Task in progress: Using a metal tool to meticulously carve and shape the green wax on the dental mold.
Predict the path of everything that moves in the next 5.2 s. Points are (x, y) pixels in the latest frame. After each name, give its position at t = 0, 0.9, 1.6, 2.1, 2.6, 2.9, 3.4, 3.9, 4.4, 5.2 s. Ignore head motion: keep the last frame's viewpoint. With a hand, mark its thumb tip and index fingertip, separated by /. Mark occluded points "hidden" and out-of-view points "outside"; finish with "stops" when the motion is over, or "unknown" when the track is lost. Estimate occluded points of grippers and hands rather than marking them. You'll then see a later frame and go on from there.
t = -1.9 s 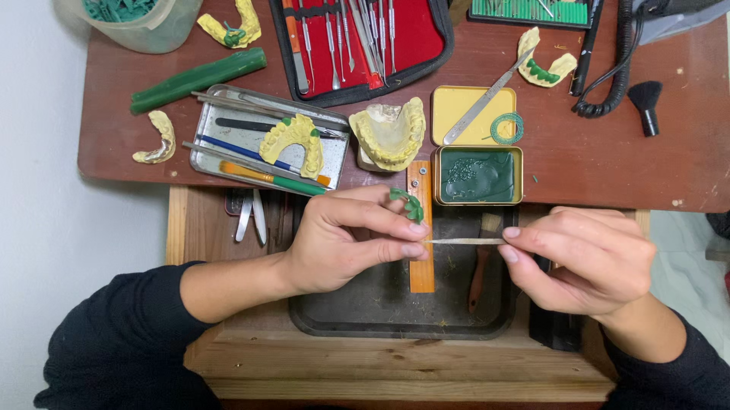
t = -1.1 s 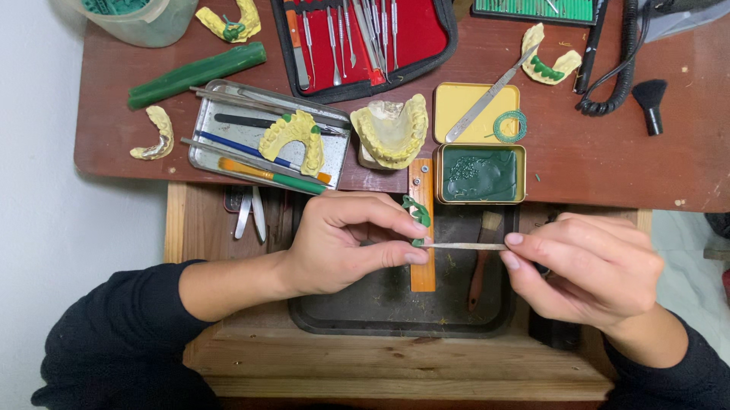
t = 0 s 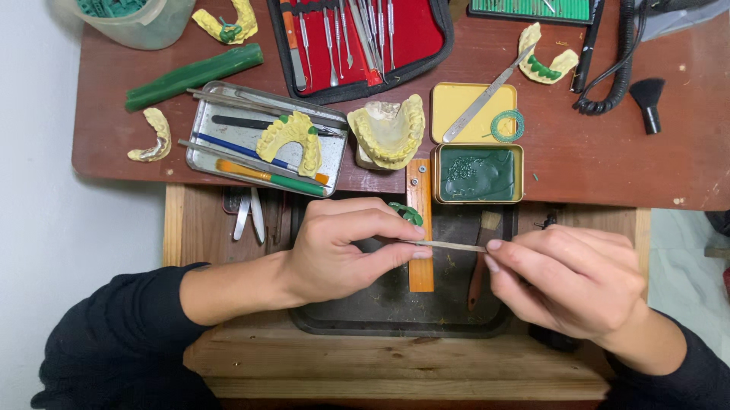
green wax dental piece: (411, 214) (409, 217) (410, 216) (409, 216) (409, 217) (411, 219) (412, 221) (417, 222) (436, 222) (426, 220)
slim pointed metal file: (472, 248) (467, 255) (471, 251) (474, 253) (476, 254) (471, 254) (502, 255) (504, 249) (508, 248) (495, 248)
right hand: (491, 255)/(496, 247) (481, 267)/(490, 255) (490, 257)/(498, 250) (490, 260)/(498, 252) (494, 259)/(501, 254) (486, 263)/(495, 253) (522, 255)/(532, 255) (524, 250)/(533, 252) (528, 250)/(536, 249) (516, 249)/(523, 248)

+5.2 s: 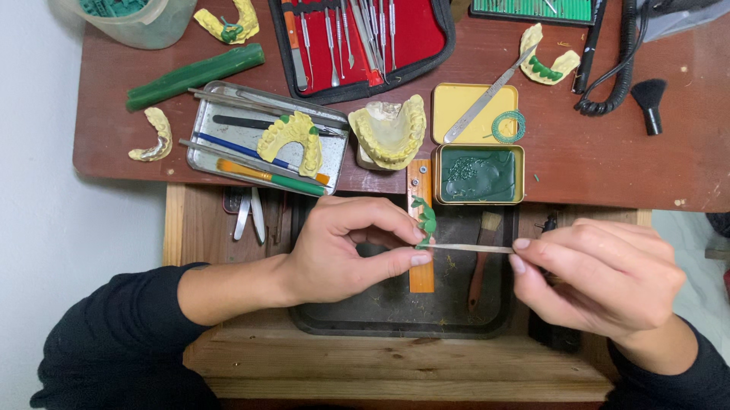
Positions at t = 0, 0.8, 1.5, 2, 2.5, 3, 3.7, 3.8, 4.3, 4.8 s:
slim pointed metal file: (496, 249) (494, 253) (481, 247) (508, 248) (507, 243) (506, 245) (500, 256) (496, 256) (490, 255) (484, 252)
left hand: (424, 258)/(417, 242) (425, 263)/(371, 238) (425, 254)/(376, 252) (428, 256)/(413, 243) (422, 247)/(421, 240) (427, 260)/(410, 252) (425, 259)/(408, 229) stops
right hand: (517, 251)/(525, 250) (516, 256)/(521, 255) (502, 251)/(508, 250) (526, 243)/(536, 248) (526, 237)/(537, 244) (524, 242)/(535, 244) (519, 252)/(528, 249) (515, 255)/(523, 249) (507, 255)/(514, 249) (504, 254)/(510, 250)

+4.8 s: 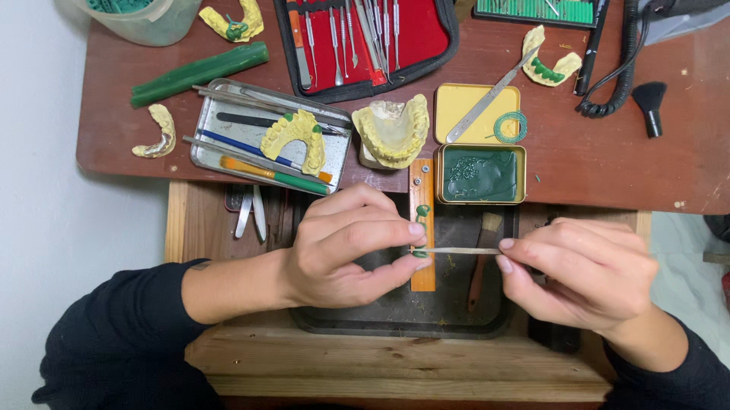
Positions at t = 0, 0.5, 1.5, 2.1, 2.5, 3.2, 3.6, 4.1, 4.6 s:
green wax dental piece: (421, 228) (413, 221) (410, 218) (425, 241) (430, 239) (431, 237) (434, 238) (439, 241) (438, 232)
slim pointed metal file: (486, 251) (478, 253) (472, 251) (478, 255) (474, 250) (474, 245) (480, 245) (491, 236) (506, 244)
left hand: (428, 252)/(414, 230) (425, 254)/(421, 238) (425, 247)/(419, 232) (432, 261)/(418, 235) (429, 257)/(421, 235) (429, 256)/(415, 224) (429, 252)/(412, 210) (428, 254)/(411, 210) (429, 265)/(421, 256)
right hand: (505, 252)/(511, 248) (497, 259)/(502, 251) (489, 258)/(494, 250) (496, 255)/(503, 248) (488, 255)/(495, 245) (487, 250)/(497, 242) (496, 249)/(505, 244) (507, 235)/(517, 235) (524, 238)/(535, 240)

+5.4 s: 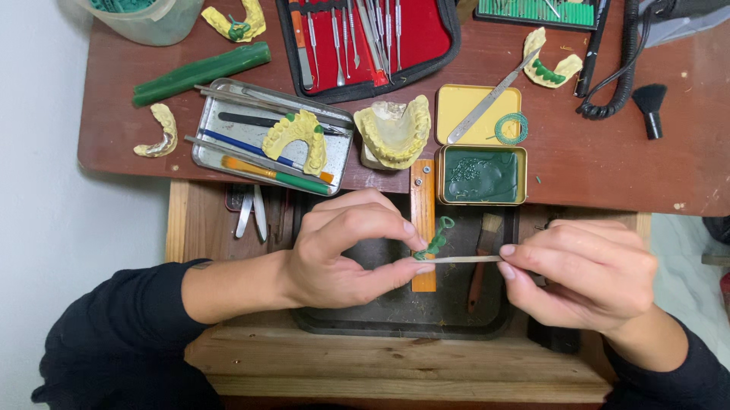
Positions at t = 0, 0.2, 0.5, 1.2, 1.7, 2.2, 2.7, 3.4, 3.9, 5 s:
slim pointed metal file: (487, 259) (491, 260) (481, 260) (496, 257) (483, 259) (482, 260) (504, 251) (489, 262) (487, 263) (479, 264)
left hand: (433, 264)/(412, 234) (432, 258)/(412, 229) (432, 256)/(420, 230) (428, 254)/(410, 224) (429, 256)/(416, 233) (429, 256)/(427, 237) (430, 260)/(413, 228) (432, 259)/(426, 234) (430, 258)/(429, 229) (427, 262)/(424, 239)
right hand: (504, 257)/(512, 251) (509, 260)/(516, 254) (500, 265)/(505, 257) (513, 255)/(523, 252) (502, 264)/(506, 256) (501, 265)/(505, 259) (521, 246)/(529, 246) (506, 262)/(512, 257) (505, 265)/(511, 257) (495, 267)/(502, 260)

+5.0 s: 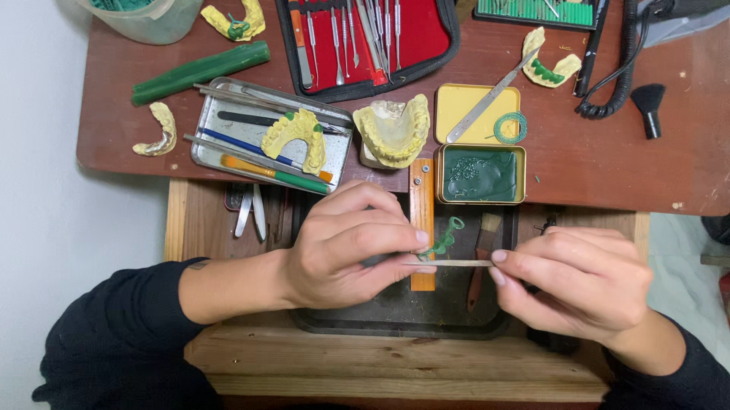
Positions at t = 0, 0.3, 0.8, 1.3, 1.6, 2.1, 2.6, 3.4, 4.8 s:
green wax dental piece: (444, 240) (445, 229) (445, 224) (431, 217) (417, 225) (416, 234) (423, 234) (436, 252) (447, 225)
slim pointed metal file: (478, 263) (531, 240) (511, 244) (498, 244) (497, 252) (486, 255) (505, 256) (517, 249) (576, 147)
left hand: (426, 261)/(423, 237) (425, 252)/(428, 234) (422, 251)/(417, 232) (422, 264)/(415, 241) (422, 264)/(390, 245) (427, 266)/(397, 255) (426, 265)/(397, 257) (418, 256)/(411, 260) (419, 245)/(429, 240)
right hand: (493, 266)/(501, 258) (545, 238)/(556, 233) (530, 241)/(541, 239) (515, 242)/(524, 242) (513, 249)/(523, 246) (502, 257)/(509, 252) (519, 251)/(530, 251) (534, 244)/(544, 239) (585, 164)/(587, 158)

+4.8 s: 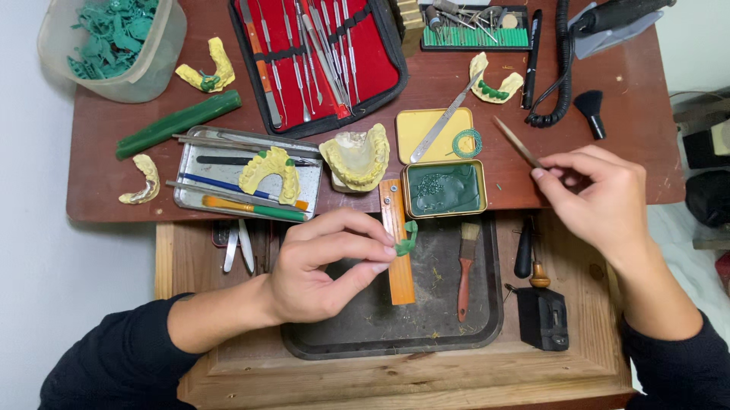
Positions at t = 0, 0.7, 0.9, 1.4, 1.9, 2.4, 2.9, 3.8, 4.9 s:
green wax dental piece: (407, 239) (399, 248) (405, 277) (389, 257) (386, 240) (384, 240) (398, 241) (388, 266) hidden
slim pointed metal file: (527, 155) (512, 158) (512, 160) (511, 163) stops
black dusting brush: (592, 113) (592, 113) (592, 113) (592, 113) (597, 112) (456, 234) (437, 249) (381, 289) hidden
left hand: (384, 261)/(392, 255) (392, 274)/(375, 272) (400, 292)/(396, 287) (386, 264)/(381, 250) (382, 228)/(385, 213) (381, 230)/(378, 224) (393, 259)/(389, 240) (397, 286)/(401, 243) (381, 276)/(404, 237)
right hand: (539, 169)/(541, 163) (516, 160)/(523, 150) (438, 178)/(447, 143) (445, 154)/(420, 129) (574, 127)/(614, 118) (464, 249)/(476, 233) (442, 268)/(450, 252) (398, 306)/(392, 292) (384, 309)/(374, 290)

